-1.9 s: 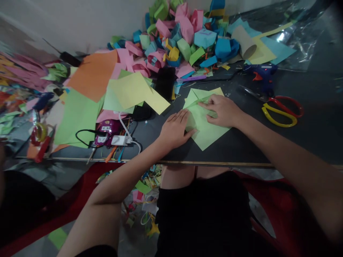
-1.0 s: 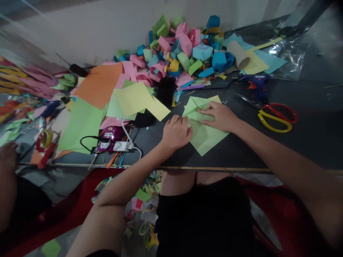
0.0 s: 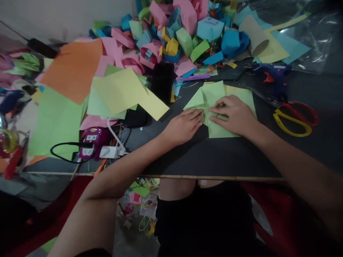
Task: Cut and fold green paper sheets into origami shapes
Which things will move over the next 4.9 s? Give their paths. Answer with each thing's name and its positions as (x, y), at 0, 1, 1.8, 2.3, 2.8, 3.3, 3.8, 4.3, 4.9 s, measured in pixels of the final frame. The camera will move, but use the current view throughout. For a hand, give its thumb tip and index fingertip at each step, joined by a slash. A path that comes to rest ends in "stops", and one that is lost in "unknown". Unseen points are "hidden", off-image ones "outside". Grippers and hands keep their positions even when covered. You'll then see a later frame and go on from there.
folded green origami paper: (205, 102) (204, 102) (202, 106) stops
pale yellow paper sheet: (227, 89) (216, 86) stops
left hand: (202, 123)/(205, 115) (199, 127)/(207, 114) (198, 122)/(200, 116) (195, 119)/(199, 115) (196, 123)/(202, 114) (203, 136)/(200, 118) (198, 138)/(199, 123) (204, 142)/(208, 130) (202, 143)/(205, 128)

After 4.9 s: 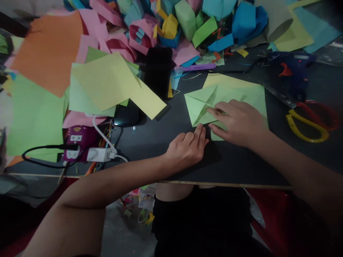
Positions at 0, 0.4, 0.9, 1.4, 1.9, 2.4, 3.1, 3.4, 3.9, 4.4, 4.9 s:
folded green origami paper: (204, 105) (204, 105) (209, 103) (208, 105) (213, 108) (216, 111) (210, 110) (209, 110) stops
flat light green paper sheet: (237, 112) (237, 112) (237, 112) (240, 113) (244, 116) (242, 117) stops
left hand: (204, 145)/(207, 128) (201, 140)/(204, 127) (204, 140)/(205, 126) (205, 140)/(204, 127) (208, 139)/(206, 124) (201, 120)/(198, 114) (202, 126)/(202, 120) (197, 133)/(205, 130) (199, 132)/(206, 125) (200, 134)/(206, 128) (199, 140)/(206, 128)
right hand: (211, 123)/(207, 110) (214, 125)/(206, 112) (212, 136)/(205, 124) (230, 126)/(223, 116) (227, 134)/(225, 128) (229, 133)/(225, 136) (212, 118)/(218, 118) (212, 113)/(217, 117) (212, 110)/(216, 113) (213, 110)/(216, 114) (215, 109)/(214, 102)

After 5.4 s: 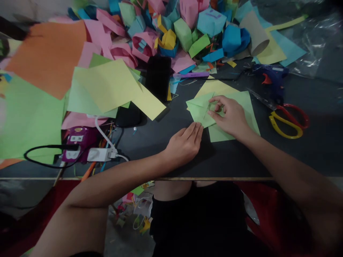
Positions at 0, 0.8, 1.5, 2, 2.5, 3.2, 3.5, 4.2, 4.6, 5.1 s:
folded green origami paper: (204, 109) (205, 108) (205, 106) (205, 107) (205, 107) (205, 114) (202, 110) (207, 108) (196, 115) (203, 108)
left hand: (199, 139)/(204, 128) (207, 147)/(204, 126) (202, 140)/(207, 116) (204, 147)/(208, 122) (205, 146)/(208, 121) (197, 131)/(198, 123) (197, 123)/(203, 119) (200, 107)/(203, 100) (200, 119)/(200, 99) (202, 118)/(202, 96)
right hand: (210, 111)/(208, 103) (210, 109)/(208, 103) (209, 109)/(208, 103) (209, 109)/(208, 100) (221, 112)/(227, 86) (208, 128)/(202, 114) (209, 122)/(201, 116) (213, 103)/(210, 103) (192, 117)/(189, 94) (196, 115)/(200, 92)

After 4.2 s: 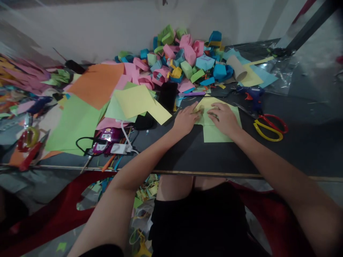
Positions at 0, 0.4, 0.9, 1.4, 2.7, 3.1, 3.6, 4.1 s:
folded green origami paper: (204, 118) (195, 123) (201, 118) (203, 118) (206, 113) (206, 118) (201, 111) (201, 118)
left hand: (198, 117)/(201, 112) (198, 126)/(199, 111) (200, 125)/(200, 109) (199, 121)/(199, 112) (200, 111)/(203, 108) (198, 114)/(205, 112) (198, 107)/(195, 113) (205, 111)/(200, 118)
right hand: (209, 114)/(206, 114) (191, 123)/(189, 107) (195, 123)/(199, 107) (202, 123)/(198, 115) (205, 107)/(206, 107) (205, 108)/(205, 109) (198, 113)/(203, 113) (197, 116)/(206, 124)

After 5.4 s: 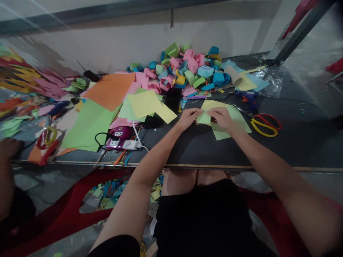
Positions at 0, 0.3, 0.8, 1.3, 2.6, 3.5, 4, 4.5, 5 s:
folded green origami paper: (204, 118) (203, 120) (203, 119) (207, 119) (209, 116) (205, 113) (206, 115) (205, 111) (205, 107)
left hand: (205, 110)/(202, 119) (205, 110)/(200, 119) (204, 109)/(201, 118) (211, 116)/(205, 124) (209, 115)/(207, 121) (207, 107)/(203, 116) (205, 107)/(203, 117) (208, 111)/(204, 111) (208, 117)/(206, 101)

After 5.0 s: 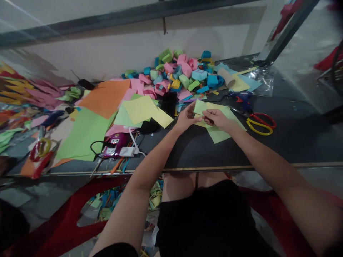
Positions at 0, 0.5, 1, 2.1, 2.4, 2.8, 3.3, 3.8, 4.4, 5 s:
folded green origami paper: (200, 109) (199, 111) (201, 113) (202, 109) (205, 106) (205, 110) (203, 110) (203, 110) (209, 114) (209, 111)
left hand: (204, 119)/(201, 103) (202, 116)/(198, 104) (204, 119)/(200, 106) (197, 114)/(198, 115) (189, 111)/(196, 116) (191, 112)/(197, 111) (193, 110)/(193, 102) (200, 115)/(194, 104) (200, 113)/(199, 111) (207, 128)/(204, 116)
right hand: (202, 111)/(205, 119) (200, 114)/(203, 110) (199, 119)/(202, 112) (203, 116)/(215, 114) (210, 105)/(212, 104) (207, 107)/(208, 102) (207, 112)/(206, 105) (207, 109)/(208, 105) (216, 100)/(219, 100) (215, 101)/(216, 106)

